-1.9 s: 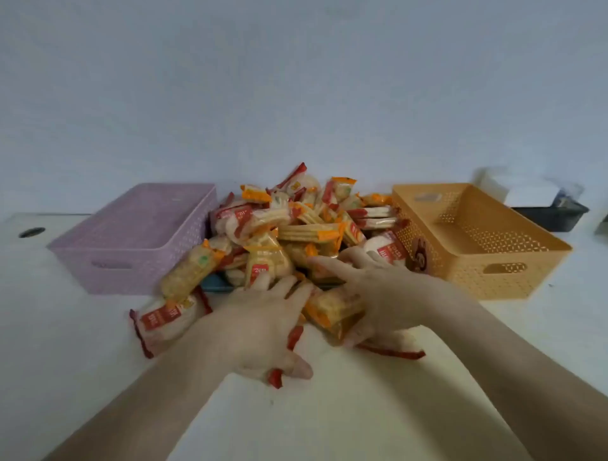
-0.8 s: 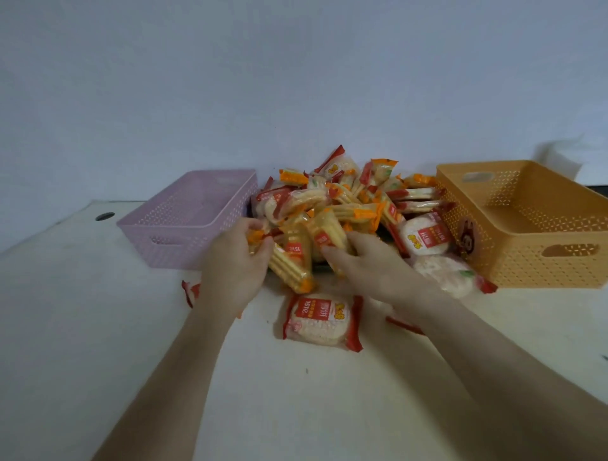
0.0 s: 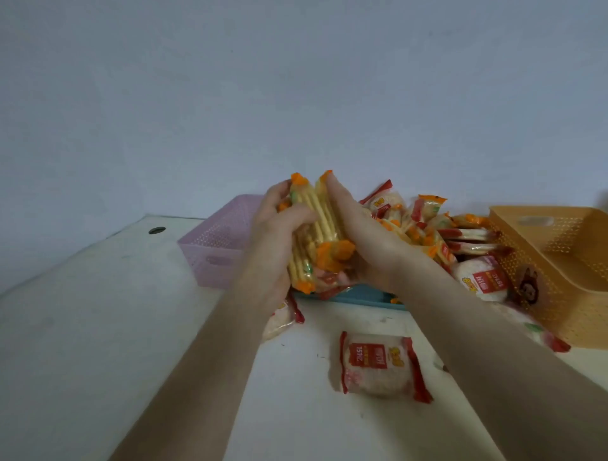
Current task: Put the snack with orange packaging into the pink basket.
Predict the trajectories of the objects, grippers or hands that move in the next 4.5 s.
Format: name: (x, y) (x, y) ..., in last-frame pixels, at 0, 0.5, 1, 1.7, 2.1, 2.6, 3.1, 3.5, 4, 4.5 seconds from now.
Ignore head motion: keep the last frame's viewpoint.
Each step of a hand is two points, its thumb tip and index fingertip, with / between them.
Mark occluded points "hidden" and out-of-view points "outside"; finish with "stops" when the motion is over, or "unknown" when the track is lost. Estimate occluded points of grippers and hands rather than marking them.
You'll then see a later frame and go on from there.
bunch of orange snack packets: (313, 231) (255, 235) (255, 235) (255, 235) (255, 235) hidden hidden hidden hidden hidden
bunch of orange snack packets: hidden hidden (319, 260) (373, 270) (369, 275) (280, 187) (269, 213) (260, 232) stops
red round-cracker packet: (382, 367) (382, 367) (382, 367) (382, 367) (382, 367) (382, 367) (382, 367) (375, 365) (372, 303) (346, 308)
bunch of red round-cracker packets: hidden hidden hidden hidden hidden (311, 269) (311, 269) (319, 282) (307, 286) (324, 338)
red round-cracker packet: (282, 318) (282, 318) (282, 318) (282, 318) (282, 318) (282, 318) (282, 318) (282, 318) (282, 318) (291, 372)
left hand: (313, 211)/(311, 186) (228, 218)/(240, 194) (315, 278)/(302, 258) (376, 295)/(362, 256) (380, 273)/(350, 239) (279, 168)/(253, 150) (276, 215)/(285, 188) (335, 296)/(334, 268) (288, 253)/(288, 268) (336, 321)/(315, 279)
right hand: (325, 179)/(302, 238) (281, 214)/(277, 217) (330, 246)/(323, 236) (378, 247)/(400, 223) (378, 261)/(386, 248) (294, 182)/(288, 185) (305, 225)/(291, 219) (382, 397)/(357, 326) (351, 317)/(369, 283) (331, 321)/(327, 307)

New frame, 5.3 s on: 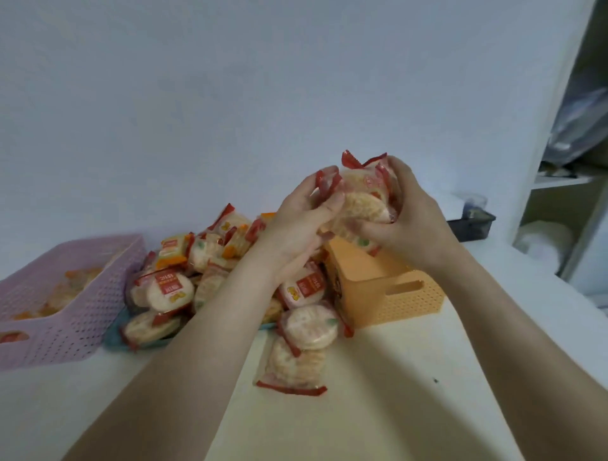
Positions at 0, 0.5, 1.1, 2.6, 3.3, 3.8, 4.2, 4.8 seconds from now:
bunch of red round-cracker packets: (359, 200) (388, 260) (388, 260) hidden hidden hidden hidden hidden
bunch of red round-cracker packets: (302, 344) (317, 342) (237, 311) (360, 254) stops
bunch of orange snack packets: hidden (256, 296) (256, 296) (256, 296) (232, 289) (237, 286) (159, 255) (45, 273)
left hand: (347, 198)/(344, 173) (324, 401)/(329, 306) (237, 289)/(235, 285) (334, 236)/(336, 230) (206, 285)/(192, 272) (231, 291)/(229, 267) (138, 263)/(143, 251) outside
right hand: (348, 222)/(376, 160) (327, 267)/(308, 255) (297, 301)/(286, 256) (362, 227)/(359, 211) (238, 317)/(249, 279) (232, 279)/(245, 284) (165, 244)/(160, 256) (73, 300)/(77, 296)

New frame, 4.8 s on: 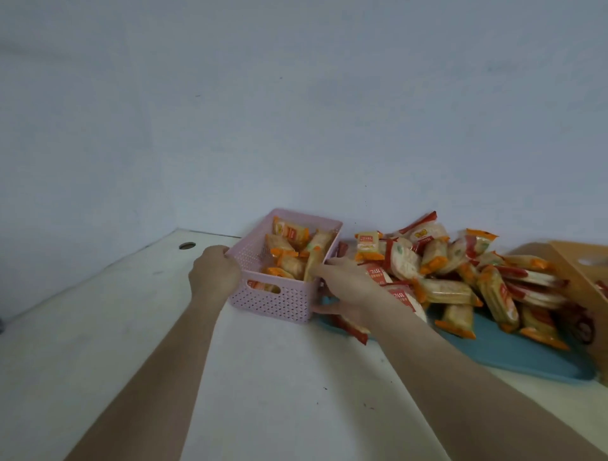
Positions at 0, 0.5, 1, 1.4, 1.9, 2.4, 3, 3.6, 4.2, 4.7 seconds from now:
pink perforated basket: (282, 266) (422, 268) (483, 319) (512, 330) stops
orange snack packet: hidden hidden (448, 299) (496, 320) (489, 339) (466, 362) (459, 372) hidden hidden (545, 410)
orange snack packet: hidden hidden (512, 346) (512, 348) (528, 348) (517, 351) (501, 354) (563, 370) (555, 403) (563, 411)
orange snack packet: hidden hidden hidden hidden hidden hidden hidden hidden (513, 343) (480, 345)
left hand: (223, 259)/(233, 257) (346, 273)/(353, 267) (400, 326)/(403, 328) (492, 343)/(527, 345) (485, 302)/(474, 306) (451, 342)/(436, 349) (433, 342)/(419, 351) (541, 382)/(524, 338) (559, 398)/(481, 385) (489, 339)/(495, 356)
right hand: (307, 273)/(305, 269) (487, 232)/(485, 256) (583, 312)/(580, 295) (550, 322)/(516, 286) (552, 342)/(512, 322) (498, 358)/(490, 371) (499, 323)/(463, 307) (538, 399)/(504, 355) (526, 363)/(540, 344) (534, 380)/(501, 357)

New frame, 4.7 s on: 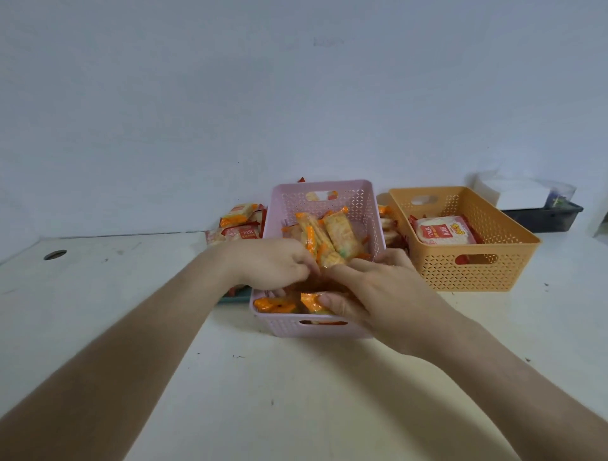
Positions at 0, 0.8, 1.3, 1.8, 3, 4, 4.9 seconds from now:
orange snack packet: (316, 302) (332, 297) stops
orange snack packet: (313, 278) (312, 265) (286, 284) (293, 290) stops
orange snack packet: hidden hidden (316, 271) (327, 260) (337, 284) stops
orange snack packet: hidden hidden (294, 253) (304, 247) (319, 257) (296, 264) (294, 270)
orange snack packet: (313, 233) (313, 233) (313, 233) (313, 233) (313, 233) (313, 233) (311, 247)
orange snack packet: (341, 233) (341, 233) (341, 233) (341, 233) (341, 233) (341, 233) (340, 255)
left hand: (315, 272)/(328, 285) (300, 279)/(316, 253) (305, 282)/(287, 288) (312, 252)/(323, 248) (323, 269)/(335, 270) (316, 278)/(299, 261) (312, 215)/(308, 217)
right hand: (321, 290)/(323, 283) (321, 282)/(329, 294) (329, 264)/(319, 244) (332, 265)/(314, 229) (350, 252)/(344, 252) (329, 263)/(333, 272) (323, 235)/(315, 208)

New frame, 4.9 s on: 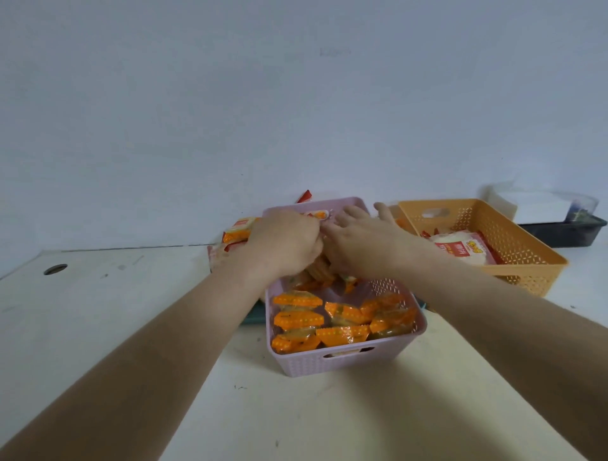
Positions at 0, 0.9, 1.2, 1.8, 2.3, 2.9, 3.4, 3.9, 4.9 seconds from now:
pink perforated basket: (337, 288) (337, 288) (337, 288) (337, 288) (337, 288) (337, 288) (337, 288) (337, 288) (183, 295)
orange snack packet: (318, 269) (338, 275) (338, 294) stops
orange snack packet: (350, 276) (365, 264) (365, 290) (371, 288) (375, 286) stops
orange snack packet: hidden (292, 256) (292, 256) (292, 256) (294, 267) (307, 263) (304, 282) (302, 282) (144, 287)
orange snack packet: hidden (335, 255) (335, 255) (335, 255) (318, 247) (327, 247) (329, 266) (325, 281) (175, 289)
left hand: (319, 232)/(314, 234) (343, 280)/(360, 264) (357, 294)/(348, 289) (349, 284)/(330, 309) (299, 265)/(298, 251) (315, 263)/(322, 244) (303, 267)/(311, 278) (302, 266)/(308, 269) (120, 268)/(130, 235)
right hand: (331, 253)/(322, 224) (358, 270)/(353, 256) (359, 272)/(364, 285) (353, 270)/(377, 292) (324, 257)/(319, 237) (318, 259)/(323, 217) (311, 267)/(321, 271) (312, 272)/(321, 264) (242, 262)/(239, 245)

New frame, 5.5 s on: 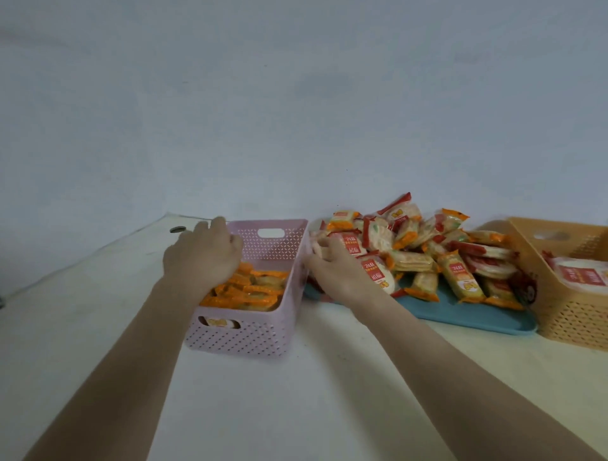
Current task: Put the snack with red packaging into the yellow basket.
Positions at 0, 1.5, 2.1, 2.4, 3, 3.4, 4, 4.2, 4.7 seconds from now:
pink perforated basket: (252, 288) (235, 287) stops
bunch of orange snack packets: (439, 269) (444, 272) (427, 226) (432, 234) (378, 187) (261, 219) (261, 249) stops
orange snack packet: (342, 221) (342, 221) (342, 221) (342, 221) (342, 221) (342, 221) (349, 215) (352, 213) (406, 204)
left hand: (231, 232)/(220, 226) (448, 284)/(433, 268) (422, 220)/(419, 216) (422, 225)/(416, 220) (378, 167)/(373, 185) (257, 217)/(246, 237) (370, 220)/(360, 217) (367, 232)/(350, 209) (408, 210)/(399, 179)
right hand: (303, 255)/(310, 241) (467, 299)/(481, 267) (438, 228)/(428, 225) (446, 224)/(432, 222) (381, 185)/(364, 188) (250, 207)/(275, 198) (368, 253)/(371, 228) (429, 244)/(442, 213) (467, 240)/(480, 214)

